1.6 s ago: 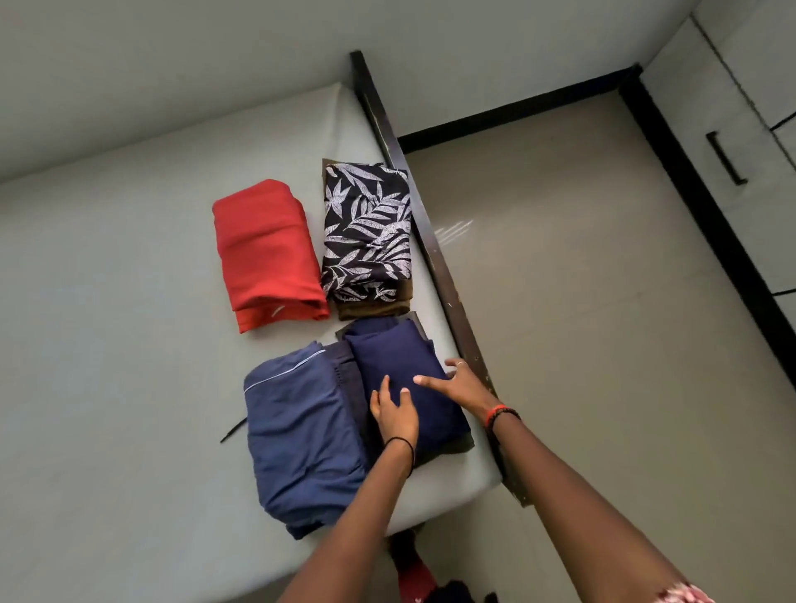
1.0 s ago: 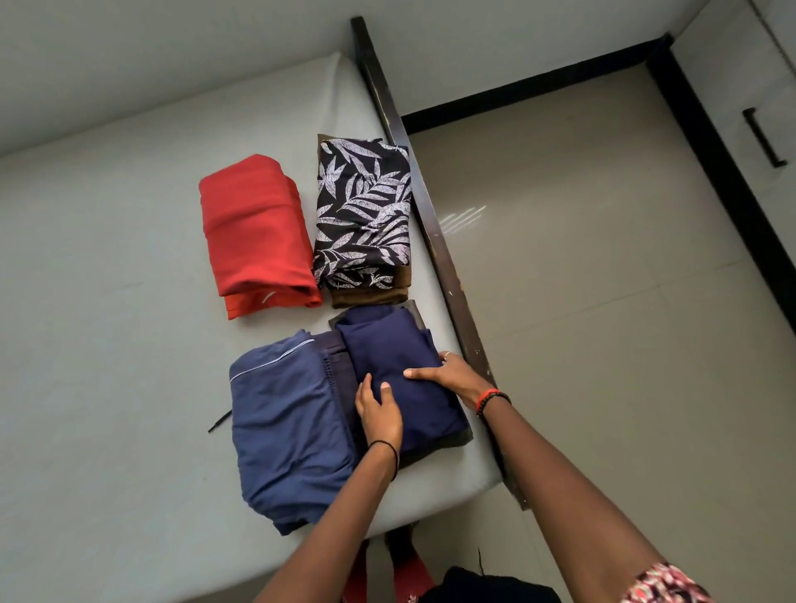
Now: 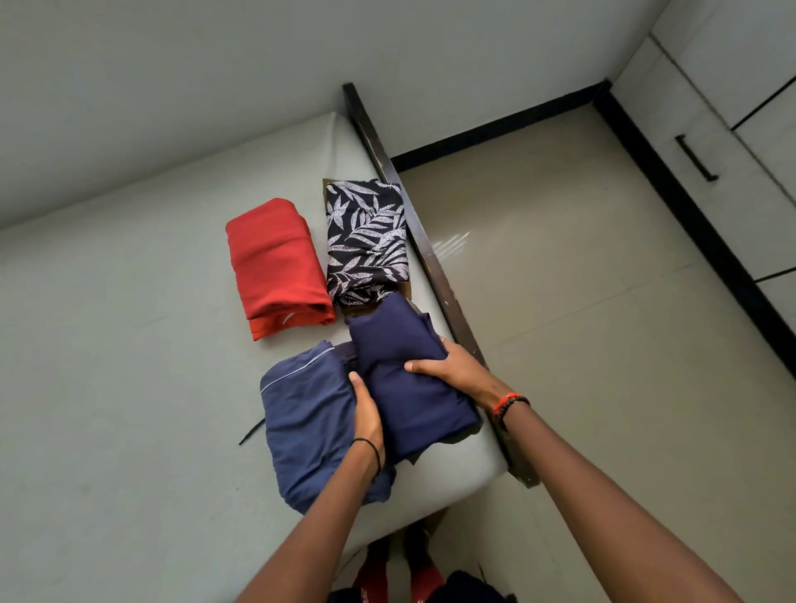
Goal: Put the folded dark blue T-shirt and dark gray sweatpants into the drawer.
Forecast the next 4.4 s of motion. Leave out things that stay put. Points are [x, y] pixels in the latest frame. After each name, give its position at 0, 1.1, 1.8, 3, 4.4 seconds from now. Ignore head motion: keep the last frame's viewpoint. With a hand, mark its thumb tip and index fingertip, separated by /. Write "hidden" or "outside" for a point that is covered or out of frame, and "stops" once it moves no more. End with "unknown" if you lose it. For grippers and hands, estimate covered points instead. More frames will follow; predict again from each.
folded dark blue T-shirt and gray sweatpants: [410, 377] [594, 294] outside outside outside
left hand: [361, 367]/[393, 376] [585, 268]/[528, 263] outside outside outside
right hand: [408, 365]/[411, 350] outside/[567, 247] outside outside outside

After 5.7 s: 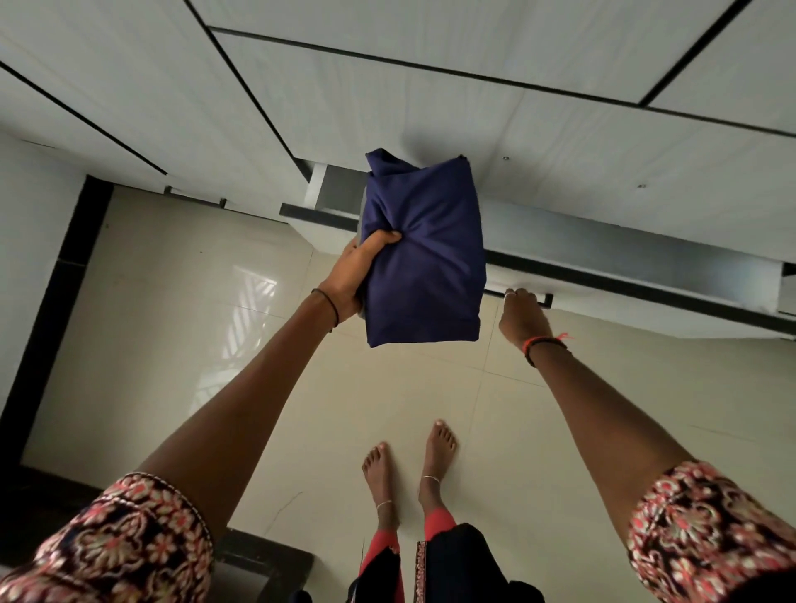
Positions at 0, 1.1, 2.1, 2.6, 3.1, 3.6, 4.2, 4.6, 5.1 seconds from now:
folded dark blue T-shirt and gray sweatpants: [423, 252] [416, 300] [431, 362] [431, 406] [422, 426] [441, 424] [408, 378] [392, 279] [380, 248]
wide white drawer with black handle: [535, 264] [510, 302] [505, 341] [502, 355] [502, 366] stops
left hand: [403, 236]/[401, 230] [394, 293]/[403, 282] [409, 358]/[410, 348] [409, 412]/[413, 389] [401, 430]/[404, 408] [431, 429]/[434, 409] [404, 370]/[406, 342] [373, 275]/[364, 263] [359, 254]/[345, 224]
right hand: [518, 315]/[514, 301] [483, 446]/[480, 416] [469, 520]/[466, 483] [463, 557]/[461, 519] [450, 583]/[451, 554] [496, 434]/[467, 438] [415, 389]/[416, 362] [394, 294]/[395, 271] [391, 270]/[399, 246]

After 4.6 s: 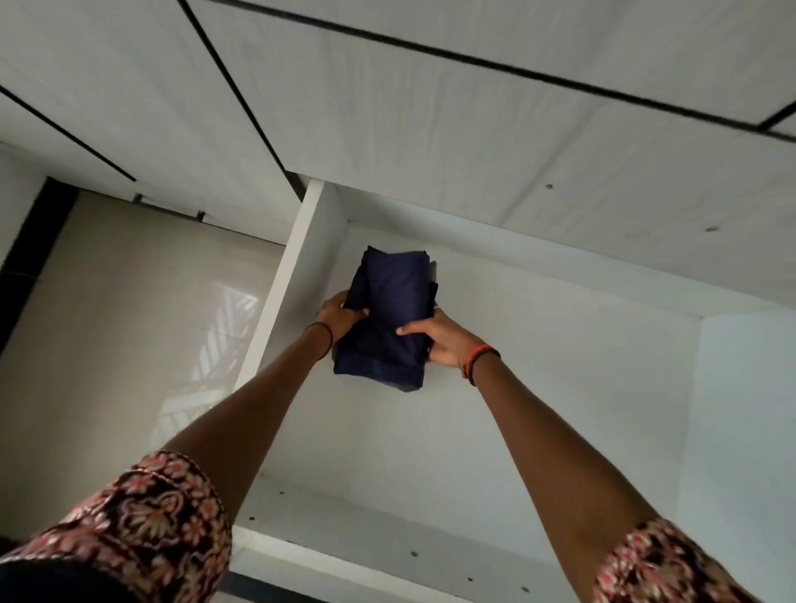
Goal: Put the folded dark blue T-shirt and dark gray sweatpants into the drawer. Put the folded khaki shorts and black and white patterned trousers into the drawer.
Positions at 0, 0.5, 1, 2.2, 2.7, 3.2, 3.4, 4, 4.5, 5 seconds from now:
folded dark blue T-shirt and gray sweatpants: [389, 317] [376, 281] [360, 276] stops
left hand: [368, 313]/[359, 298] [352, 287]/[338, 253] [363, 332]/[342, 301] outside outside outside outside outside outside outside
right hand: [393, 337]/[394, 308] [388, 306]/[397, 280] [397, 325]/[427, 310] outside outside outside outside outside outside outside

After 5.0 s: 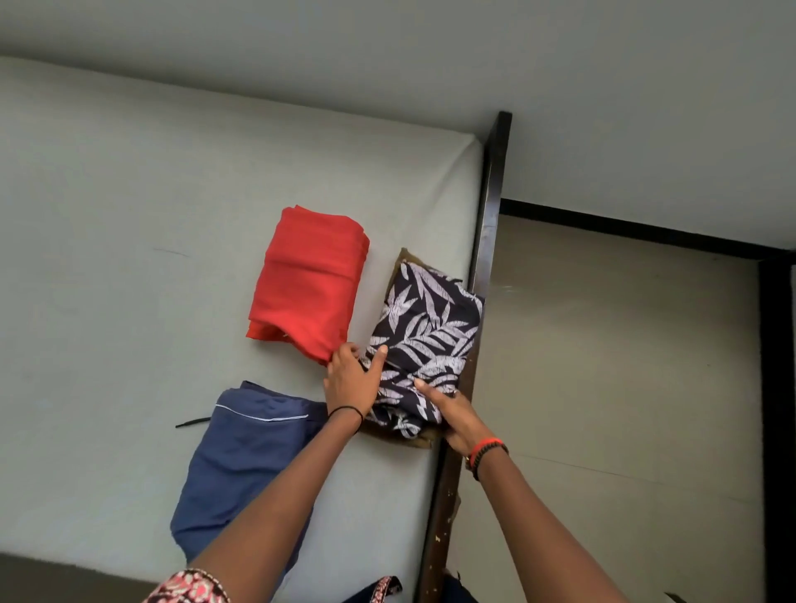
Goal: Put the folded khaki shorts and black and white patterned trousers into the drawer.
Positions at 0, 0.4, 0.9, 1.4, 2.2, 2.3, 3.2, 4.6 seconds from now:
folded leaf-patterned trousers and khaki shorts: [420, 347] [413, 386] [429, 433] [533, 499] outside outside outside outside
left hand: [381, 348]/[359, 348] [403, 356]/[398, 376] [430, 389]/[422, 400] [537, 462]/[530, 473] unknown
right hand: [407, 384]/[413, 381] [418, 423]/[415, 414] [443, 483]/[435, 464] outside/[561, 538] outside unknown

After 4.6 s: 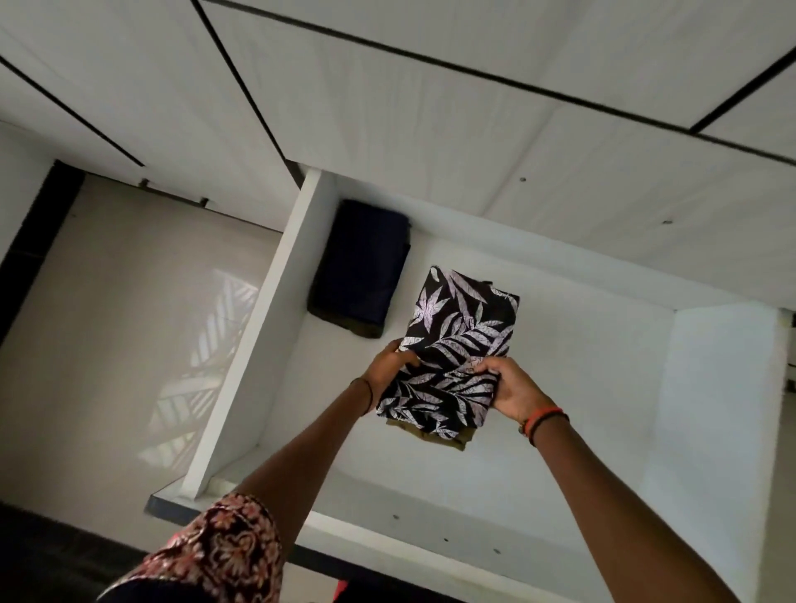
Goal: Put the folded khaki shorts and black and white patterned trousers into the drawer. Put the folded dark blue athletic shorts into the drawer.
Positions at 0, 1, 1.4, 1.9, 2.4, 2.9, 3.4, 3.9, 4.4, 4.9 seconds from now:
folded leaf-patterned trousers and khaki shorts: [451, 353] [454, 304] [443, 309] stops
left hand: [419, 365]/[419, 346] [423, 316]/[400, 300] [383, 356]/[365, 342] [133, 579]/[120, 558] outside outside outside outside outside outside
right hand: [477, 375]/[462, 362] [466, 322]/[482, 323] [447, 368]/[462, 354] [267, 514]/[279, 463] outside outside outside outside outside outside

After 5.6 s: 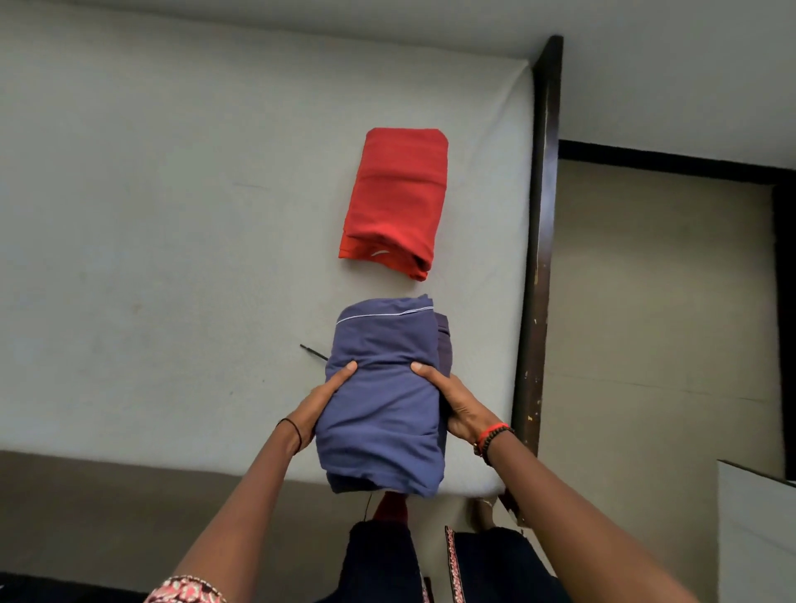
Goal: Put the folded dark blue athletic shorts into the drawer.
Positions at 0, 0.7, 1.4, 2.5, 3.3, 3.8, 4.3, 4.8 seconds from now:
folded blue athletic shorts with white piping: [384, 395] [688, 472] outside outside outside outside outside outside
left hand: [362, 365]/[366, 380] [679, 414]/[644, 415] outside outside outside outside outside outside
right hand: [408, 370]/[402, 368] outside/[692, 409] outside outside outside outside outside outside

